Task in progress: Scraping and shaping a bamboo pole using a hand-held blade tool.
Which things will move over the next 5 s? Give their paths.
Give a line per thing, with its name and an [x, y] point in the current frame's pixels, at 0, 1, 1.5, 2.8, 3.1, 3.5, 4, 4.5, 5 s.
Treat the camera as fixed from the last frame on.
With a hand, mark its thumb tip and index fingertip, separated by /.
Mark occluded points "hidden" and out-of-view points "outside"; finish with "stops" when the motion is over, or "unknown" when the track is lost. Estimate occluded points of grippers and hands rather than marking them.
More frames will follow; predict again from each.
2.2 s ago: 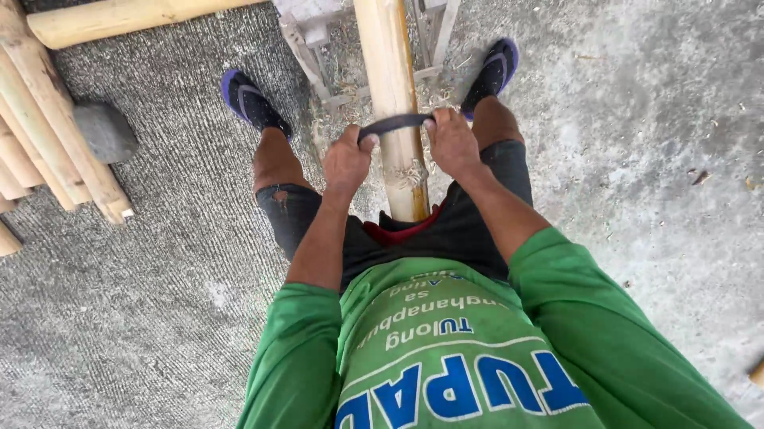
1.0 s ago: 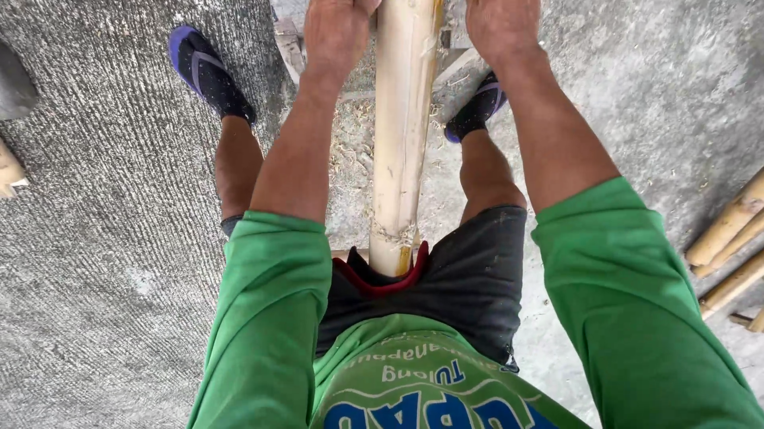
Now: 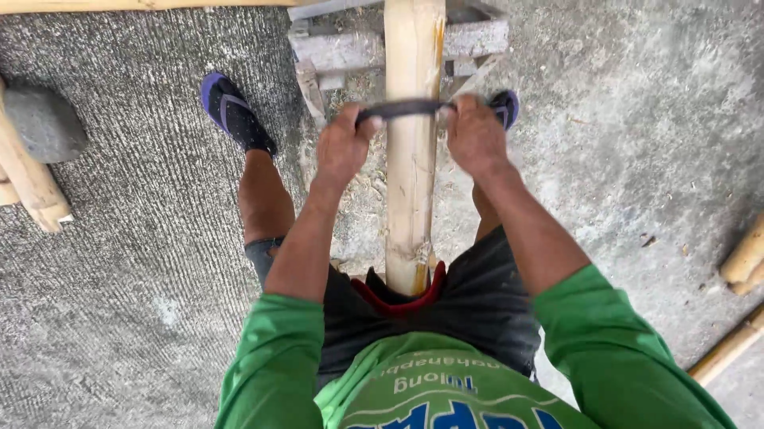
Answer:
curved metal blade knife: [400, 107] [400, 76] [399, 166] [382, 110] [396, 232] [392, 108] [401, 109] [372, 78] [391, 62]
left hand: [375, 119]/[365, 115] [377, 91]/[360, 86] [379, 179]/[367, 174] [370, 120]/[361, 126] [375, 234]/[361, 228] [375, 129]/[360, 119] [373, 129]/[364, 121] [376, 88]/[363, 71] [379, 85]/[362, 69]
right hand: [445, 110]/[456, 112] [451, 77]/[463, 72] [437, 166]/[448, 164] unknown

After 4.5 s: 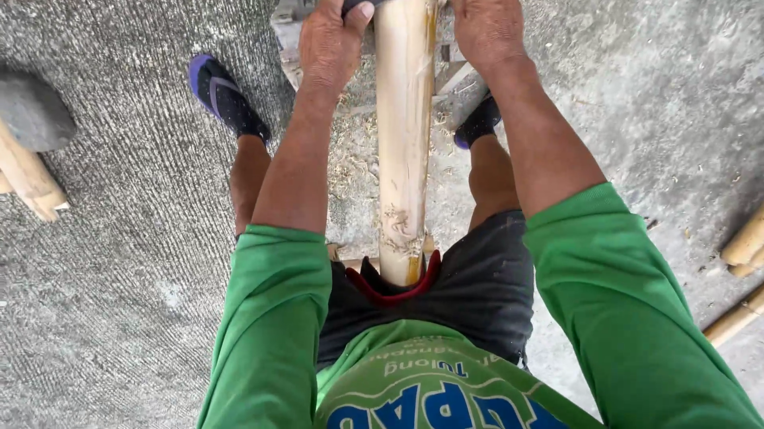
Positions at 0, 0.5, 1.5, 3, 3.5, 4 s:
curved metal blade knife: [363, 4] outside [398, 77] hidden [391, 124] hidden
left hand: [367, 14]/outside [370, 8]/outside [377, 93]/[363, 89] [360, 71]/[350, 80] [369, 130]/[358, 126] unknown
right hand: outside outside [447, 75]/[458, 74] unknown

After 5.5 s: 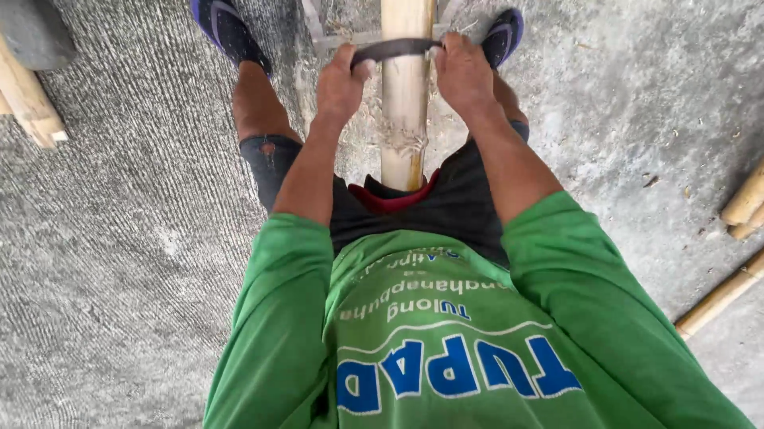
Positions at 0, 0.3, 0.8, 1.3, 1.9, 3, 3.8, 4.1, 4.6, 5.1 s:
curved metal blade knife: [392, 48] [390, 127] [386, 127] [382, 129] [390, 130] [390, 115] [342, 125] [301, 109] [309, 75] [324, 62]
left hand: [368, 73]/[356, 71] [371, 126]/[361, 123] [368, 130]/[357, 127] [363, 132]/[354, 132] [369, 129]/[357, 121] [369, 129]/[356, 127] [330, 161]/[328, 171] [305, 157]/[306, 163] [307, 122]/[311, 131] [316, 107]/[318, 121]
right hand: [436, 62]/[445, 58] [431, 124]/[441, 120] [427, 129]/[436, 125] [423, 132]/[432, 129] [432, 132]/[440, 126] [436, 119]/[443, 111] [428, 175]/[419, 164] [471, 144]/[467, 123] [385, 51]/outside outside

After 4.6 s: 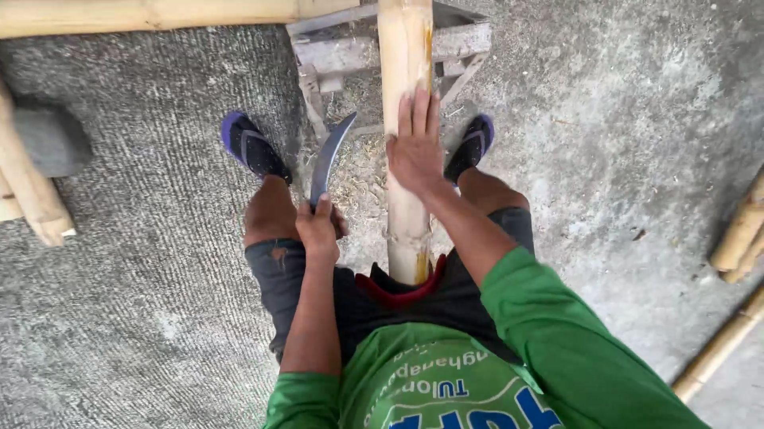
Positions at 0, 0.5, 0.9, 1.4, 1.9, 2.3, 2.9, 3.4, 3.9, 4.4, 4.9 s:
curved metal blade knife: [327, 157] [340, 146] [336, 135] [318, 143] [318, 173] [304, 138] [331, 158] [351, 166] [371, 169] [377, 175] [330, 140]
long partly scraped bamboo pole: [406, 137] [406, 137] [406, 137] [406, 137] [406, 137] [406, 137] [406, 137] [408, 87] [412, 73] [408, 81] [415, 68]
left hand: [325, 196]/[328, 203] [334, 183]/[335, 194] [331, 172]/[332, 181] [313, 182]/[316, 187] [313, 210]/[312, 218] [310, 187]/[306, 194] [344, 194]/[343, 198] [360, 195]/[358, 198] [377, 189]/[371, 194] [381, 184]/[379, 188] [343, 171]/[343, 174]
right hand: [391, 135]/[411, 95] [429, 12]/[438, 19] [398, 134]/[430, 96] [407, 181]/[414, 181] [376, 204]/[368, 205] [407, 186]/[447, 159] [433, 161]/[434, 171] [402, 182]/[400, 159] [395, 177]/[404, 156] [389, 173]/[429, 154] [392, 162]/[425, 147]

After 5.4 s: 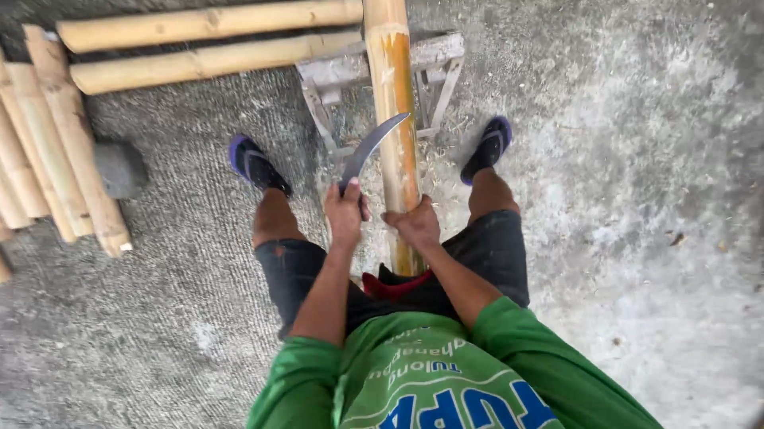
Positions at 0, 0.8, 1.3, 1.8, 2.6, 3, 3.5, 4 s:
curved metal blade knife: [366, 145] [383, 33] [382, 49] [388, 75] [392, 181] [392, 196] [365, 64] [369, 86]
long partly scraped bamboo pole: [396, 129] [398, 145] stops
left hand: [355, 180]/[355, 189] [369, 45]/[360, 49] [369, 52]/[359, 52] [372, 88]/[360, 84] [377, 192]/[367, 192] [382, 201]/[371, 200] [364, 72]/[351, 64] [369, 89]/[360, 83]
right hand: [384, 218]/[415, 204] [418, 39]/[420, 22] [416, 56]/[423, 46] [419, 72]/[424, 63] [426, 183]/[430, 171] [425, 192]/[429, 185] unknown

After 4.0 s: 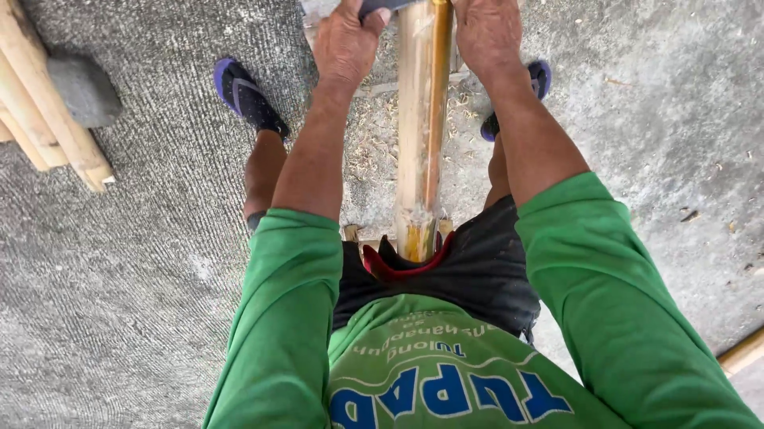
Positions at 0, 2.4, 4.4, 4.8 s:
curved metal blade knife: [384, 4] outside outside outside
left hand: [384, 11]/outside outside outside outside
right hand: outside/[467, 6] outside outside outside

